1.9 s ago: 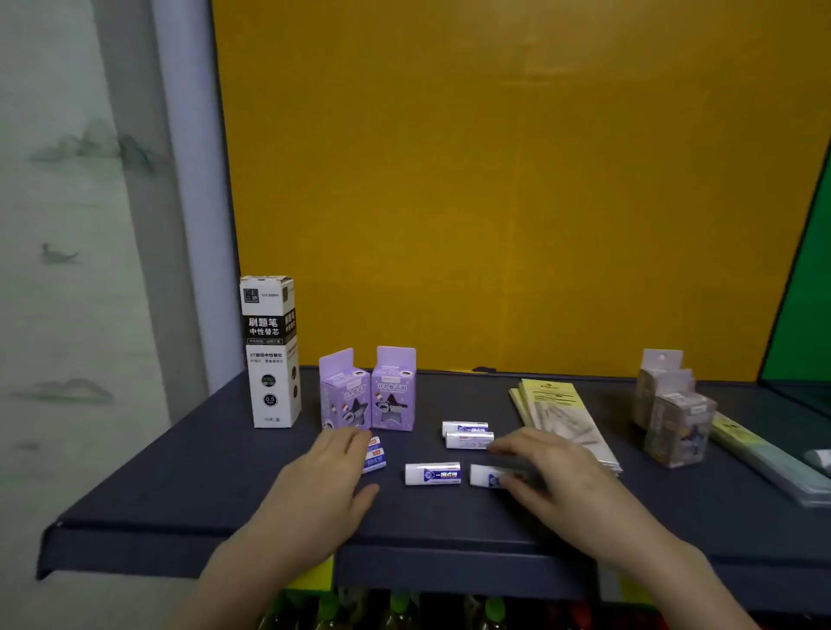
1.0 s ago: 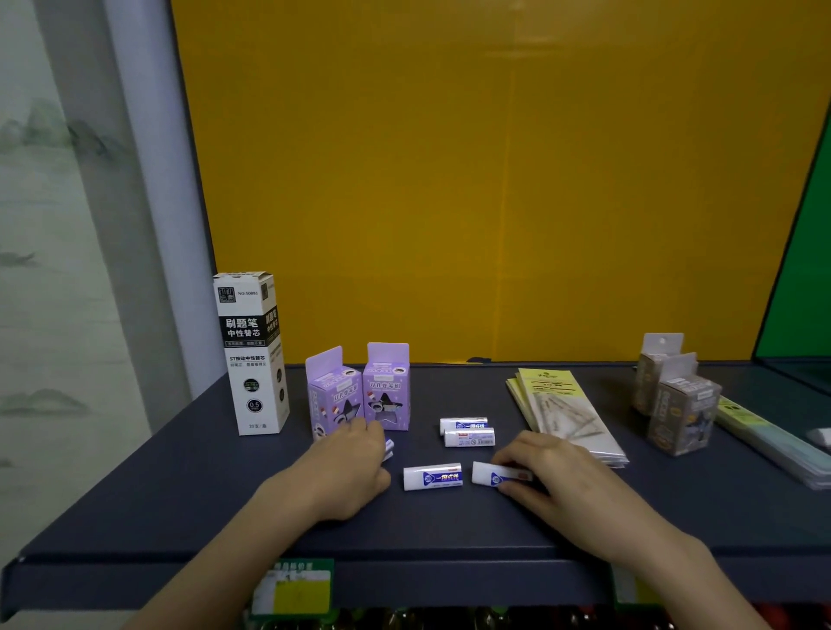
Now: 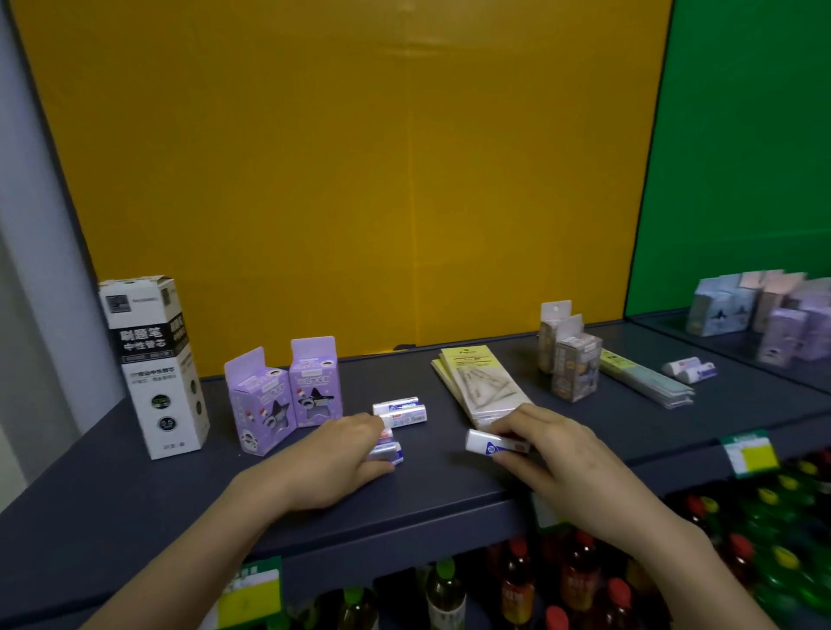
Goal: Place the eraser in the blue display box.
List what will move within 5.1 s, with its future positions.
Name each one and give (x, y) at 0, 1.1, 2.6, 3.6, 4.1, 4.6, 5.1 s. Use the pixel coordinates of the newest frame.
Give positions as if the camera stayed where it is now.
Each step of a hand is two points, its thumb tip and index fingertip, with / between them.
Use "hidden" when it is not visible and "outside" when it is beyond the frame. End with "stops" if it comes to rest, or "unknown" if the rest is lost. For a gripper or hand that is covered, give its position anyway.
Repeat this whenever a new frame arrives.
white eraser with blue sleeve: (496, 444) outside outside outside outside stops
white eraser with blue sleeve: (386, 456) outside outside outside outside outside outside
white eraser with blue sleeve: (383, 447) outside outside outside outside outside outside
white eraser with blue sleeve: (383, 435) outside outside outside outside outside outside
left hand: (400, 451)/(386, 435) outside outside outside outside outside outside
right hand: (489, 451)/(477, 433) outside outside outside outside outside outside

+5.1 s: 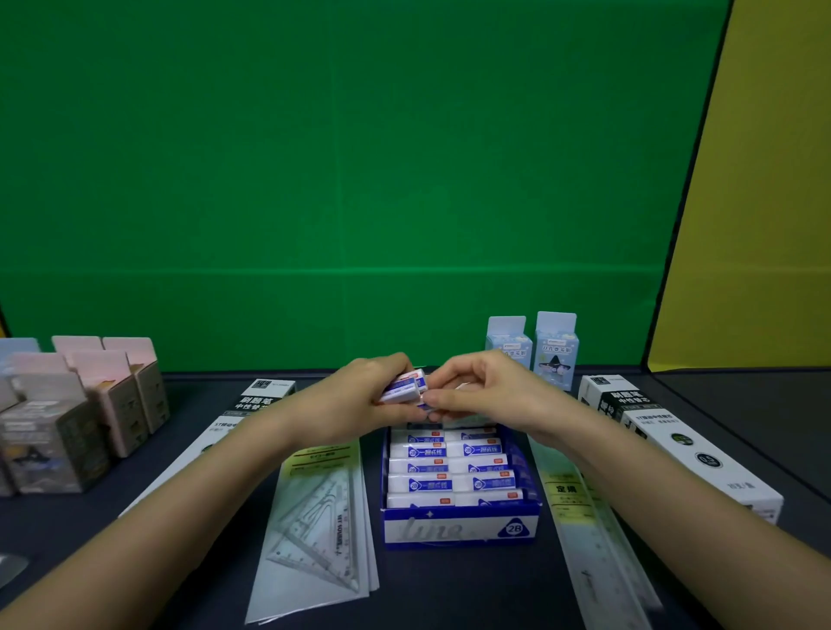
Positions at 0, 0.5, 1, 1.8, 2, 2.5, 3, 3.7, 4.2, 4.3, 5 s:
white eraser with blue sleeve: (410, 396) (409, 414) (408, 421) (420, 423) (420, 423) (420, 423) (420, 423) (420, 423) (420, 423) (420, 423) hidden
white eraser with blue sleeve: (404, 386) (369, 379) (369, 381) (393, 390) (408, 393) (459, 402) (467, 429) stops
white eraser with blue sleeve: (401, 378) (363, 372) (362, 373) (384, 383) (398, 387) (420, 394) (395, 386) (397, 388) (409, 401) (414, 400) (425, 428)
left hand: (430, 410)/(412, 396) (391, 386)/(367, 385) (392, 390)/(367, 389) (418, 405)/(397, 389) (432, 413)/(415, 396) (452, 412)/(435, 408) (426, 401)/(400, 405) (412, 402)/(402, 394) (425, 416)/(419, 406) (427, 416)/(428, 400) (433, 425)/(428, 409)
right hand: (422, 400)/(420, 393) (418, 398)/(425, 398) (414, 407)/(423, 398) (401, 400)/(391, 361) (415, 410)/(407, 370) (456, 415)/(451, 389) (466, 432)/(466, 408) (462, 428)/(463, 416) (469, 414)/(466, 403) (480, 413)/(477, 406) (519, 413)/(515, 414)

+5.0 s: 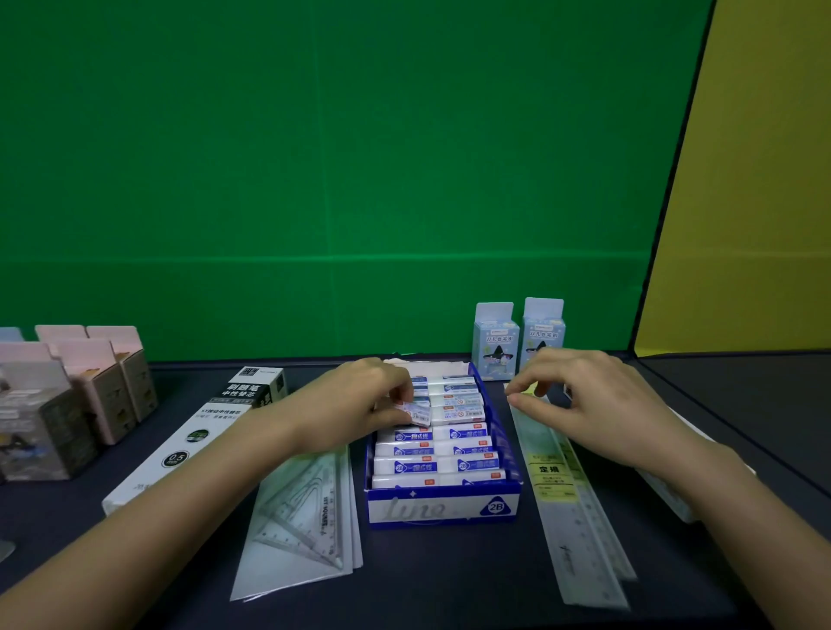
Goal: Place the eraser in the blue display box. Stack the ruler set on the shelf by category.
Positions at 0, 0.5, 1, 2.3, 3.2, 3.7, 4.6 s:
straight ruler pack with yellow label: (557, 491) (557, 491) (557, 491) (634, 528) (712, 561) (702, 585) hidden
straight ruler pack with yellow label: (588, 496) (588, 496) (588, 496) hidden (697, 560) (649, 552) hidden
set square pack with yellow header: (295, 513) (295, 513) (295, 513) (324, 497) (315, 496) (250, 489) hidden
set square pack with yellow header: (356, 513) (356, 513) (356, 513) hidden (336, 522) (301, 548) hidden
left hand: (420, 409)/(415, 393) (424, 411)/(415, 407) (438, 405)/(431, 403) (358, 488)/(281, 475) (367, 533)/(294, 485) (293, 512)/(220, 467) unknown
right hand: (504, 396)/(501, 396) (513, 386)/(510, 392) (515, 446)/(550, 441) (543, 477)/(603, 480) (585, 457)/(633, 502) (566, 468)/(542, 475) unknown

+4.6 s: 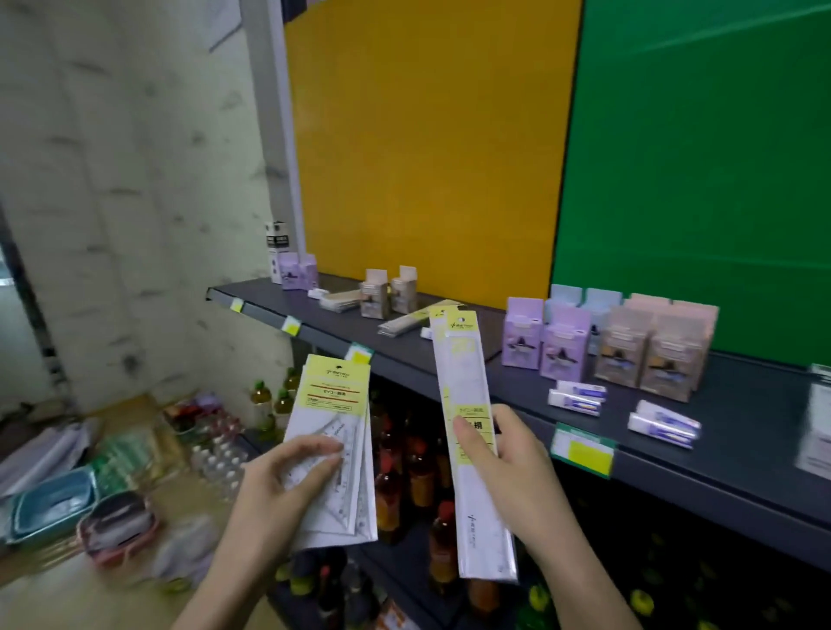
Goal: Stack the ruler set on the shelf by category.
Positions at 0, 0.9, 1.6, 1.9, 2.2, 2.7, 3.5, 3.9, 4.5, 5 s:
straight ruler pack with yellow label: (474, 439) (339, 300) (400, 301) (400, 306) (362, 293) (362, 293) hidden hidden hidden hidden
straight ruler pack with yellow label: (449, 409) (320, 294) (310, 272) (315, 271) (312, 270) (314, 270) (386, 301) (399, 310) (384, 307) (384, 307)
set square pack with yellow header: (327, 444) (305, 300) (301, 267) (305, 266) (303, 264) (307, 265) (313, 275) (314, 276) (306, 270) (330, 277)
set square pack with yellow header: (360, 468) (297, 300) (297, 267) (302, 267) (299, 265) (306, 267) (303, 273) (304, 275) (303, 270) (302, 260)
left hand: (339, 457)/(343, 451) (322, 300)/(318, 289) (308, 273)/(313, 257) (313, 271)/(318, 254) (309, 268)/(310, 245) (312, 268)/(317, 256) (308, 273)/(314, 267) (309, 274)/(315, 268) (308, 272)/(312, 262) (299, 256)/(303, 251)
right hand: (456, 416)/(455, 427) (344, 289)/(347, 293) (418, 294)/(429, 301) (418, 302)/(430, 308) (393, 276)/(402, 285) (314, 270)/(319, 283) (400, 296)/(391, 307) (404, 303)/(416, 317) (309, 267)/(312, 283) (346, 273)/(339, 280)

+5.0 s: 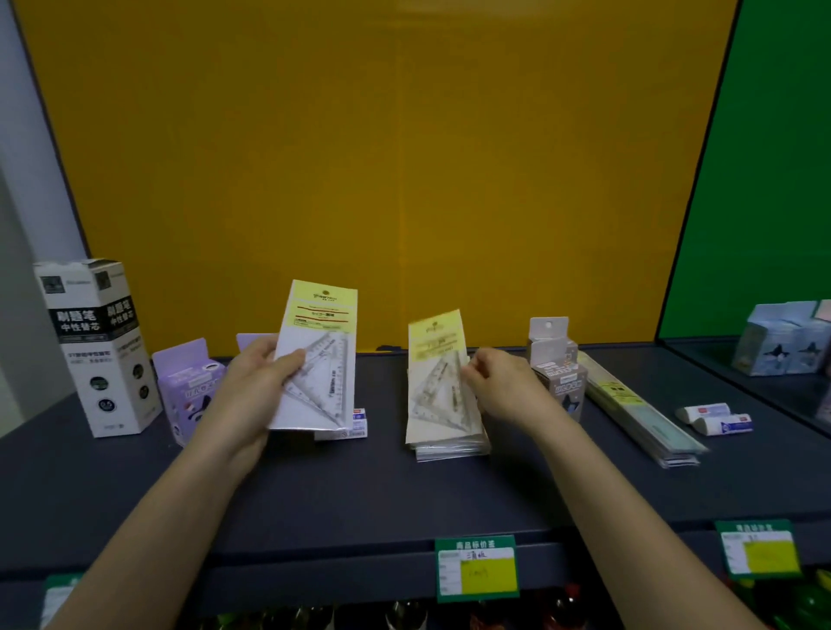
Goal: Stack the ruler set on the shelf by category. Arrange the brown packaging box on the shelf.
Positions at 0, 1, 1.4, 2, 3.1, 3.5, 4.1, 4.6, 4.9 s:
set square pack with yellow header: (439, 378) (462, 398) (446, 409) (448, 408) hidden hidden hidden hidden hidden
set square pack with yellow header: (317, 356) (435, 391) (437, 400) (440, 397) (424, 389) stops
small brown box with hang tab: (564, 386) (564, 386) (564, 386) (564, 386) (574, 392) (686, 330) outside outside outside
small brown box with hang tab: (552, 347) (552, 347) (552, 347) (552, 347) (552, 347) (548, 361) (770, 266) outside outside
left hand: (305, 348)/(309, 333) (424, 378)/(411, 361) (425, 395)/(429, 386) (442, 400)/(433, 373) (512, 333)/(511, 323) (566, 371)/(548, 332) (794, 276)/(763, 243) outside outside
right hand: (463, 358)/(476, 379) (482, 395)/(471, 388) (469, 388)/(458, 388) (462, 390)/(457, 377) (568, 402)/(560, 356) (705, 343)/(689, 299) outside outside outside

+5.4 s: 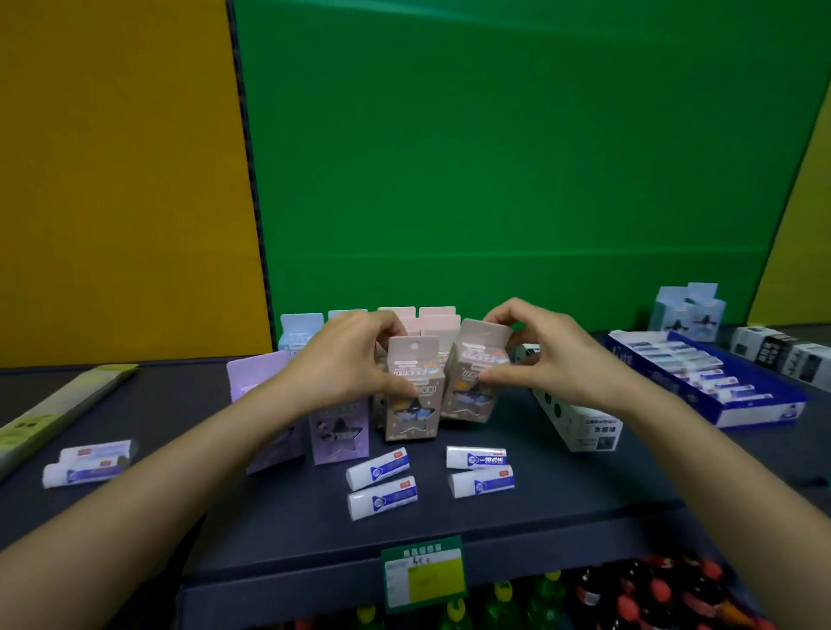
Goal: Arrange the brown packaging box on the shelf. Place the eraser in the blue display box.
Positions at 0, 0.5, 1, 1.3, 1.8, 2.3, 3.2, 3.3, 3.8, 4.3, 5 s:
small brown box with hang tab: (475, 375) (455, 396) (451, 389) stops
white eraser with blue sleeve: (482, 482) (482, 482) (482, 482) (482, 482) (493, 483) (577, 442) (824, 452) outside (763, 356) (697, 364) hidden
bunch of white erasers with blue sleeves: (380, 483) (380, 483) (380, 483) (380, 483) (397, 477) (487, 448) (626, 412) (669, 410) (704, 369) (661, 351) (677, 350)
white eraser with blue sleeve: (475, 457) (475, 457) (475, 457) (475, 457) (475, 457) (489, 460) (632, 402) (674, 400) (705, 364) (666, 348) (694, 347)
left hand: (423, 391)/(407, 345) (418, 395)/(392, 342) (414, 384)/(394, 349) (423, 501)/(408, 436) (400, 496)/(389, 463) (484, 448)/(482, 424) (656, 421)/(653, 397) (711, 416)/(699, 397) (743, 372)/(724, 358) (700, 356)/(686, 342) (711, 359)/(703, 351)
right hand: (474, 375)/(479, 332) (460, 389)/(464, 345) (475, 374)/(470, 330) (495, 449)/(481, 440) (499, 483)/(485, 466) (584, 448)/(579, 458) outside outside (784, 358)/(761, 344) (714, 371)/(699, 354) (739, 353)/(716, 328)

